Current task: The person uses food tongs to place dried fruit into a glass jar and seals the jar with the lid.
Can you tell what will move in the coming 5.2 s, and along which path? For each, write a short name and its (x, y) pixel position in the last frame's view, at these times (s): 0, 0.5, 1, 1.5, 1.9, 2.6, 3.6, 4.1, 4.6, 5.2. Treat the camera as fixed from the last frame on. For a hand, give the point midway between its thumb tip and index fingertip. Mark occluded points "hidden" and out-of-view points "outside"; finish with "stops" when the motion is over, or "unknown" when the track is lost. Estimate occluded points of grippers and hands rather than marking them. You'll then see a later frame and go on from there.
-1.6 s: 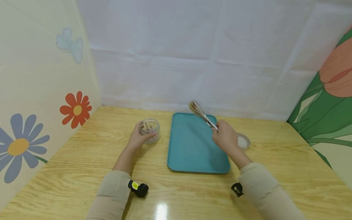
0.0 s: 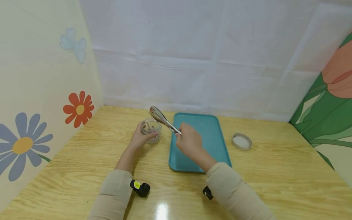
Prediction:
metal food tongs: (171, 126) (170, 130) (170, 131) (171, 131) (171, 129) (181, 121) (219, 115) (238, 117) (255, 125) (269, 133)
right hand: (172, 134) (172, 138) (172, 139) (172, 139) (173, 138) (179, 128) (217, 121) (236, 125) (254, 132) (267, 143)

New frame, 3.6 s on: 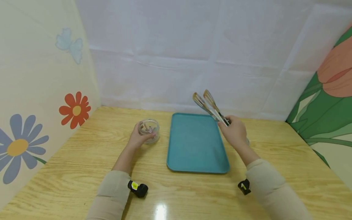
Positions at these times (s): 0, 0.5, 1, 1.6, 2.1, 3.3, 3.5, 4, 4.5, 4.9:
metal food tongs: (217, 114) (235, 117) (252, 125) (266, 132) (265, 136) (265, 142) (265, 141) (265, 142) stops
round white jar lid: (247, 142) (247, 142) (247, 142) (247, 142) (247, 142) (247, 142) (247, 142) (247, 142) (247, 142) (237, 138)
right hand: (215, 121) (233, 124) (251, 132) (264, 142) (264, 146) (264, 151) (265, 152) (265, 152) (243, 137) (229, 136)

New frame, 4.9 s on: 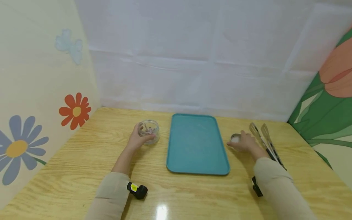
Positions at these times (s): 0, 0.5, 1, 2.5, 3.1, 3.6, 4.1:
clear glass jar: (149, 132) (149, 132) (149, 132) (164, 126) (178, 128) (186, 131) (188, 133)
round white jar lid: (237, 139) (237, 140) (238, 140) (229, 129) (214, 128) (207, 127) (208, 126)
left hand: (142, 127) (142, 127) (142, 127) (159, 122) (173, 123) (180, 125) (182, 128)
right hand: (229, 137) (230, 142) (233, 142) (222, 132) (207, 130) (201, 129) (202, 126)

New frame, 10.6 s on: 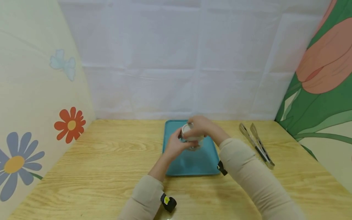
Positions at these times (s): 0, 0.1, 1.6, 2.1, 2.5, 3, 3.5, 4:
clear glass jar: (191, 139) (190, 139) (190, 138) (188, 139) (178, 133) (150, 129) (141, 133) (135, 137)
round white jar lid: (190, 131) (189, 131) (189, 130) (187, 129) (178, 124) (149, 121) (140, 125) (134, 130)
left hand: (188, 134) (187, 134) (188, 134) (186, 133) (174, 127) (145, 123) (135, 127) (129, 131)
right hand: (179, 130) (180, 131) (179, 129) (178, 132) (180, 117) (202, 119) (214, 123) (216, 129)

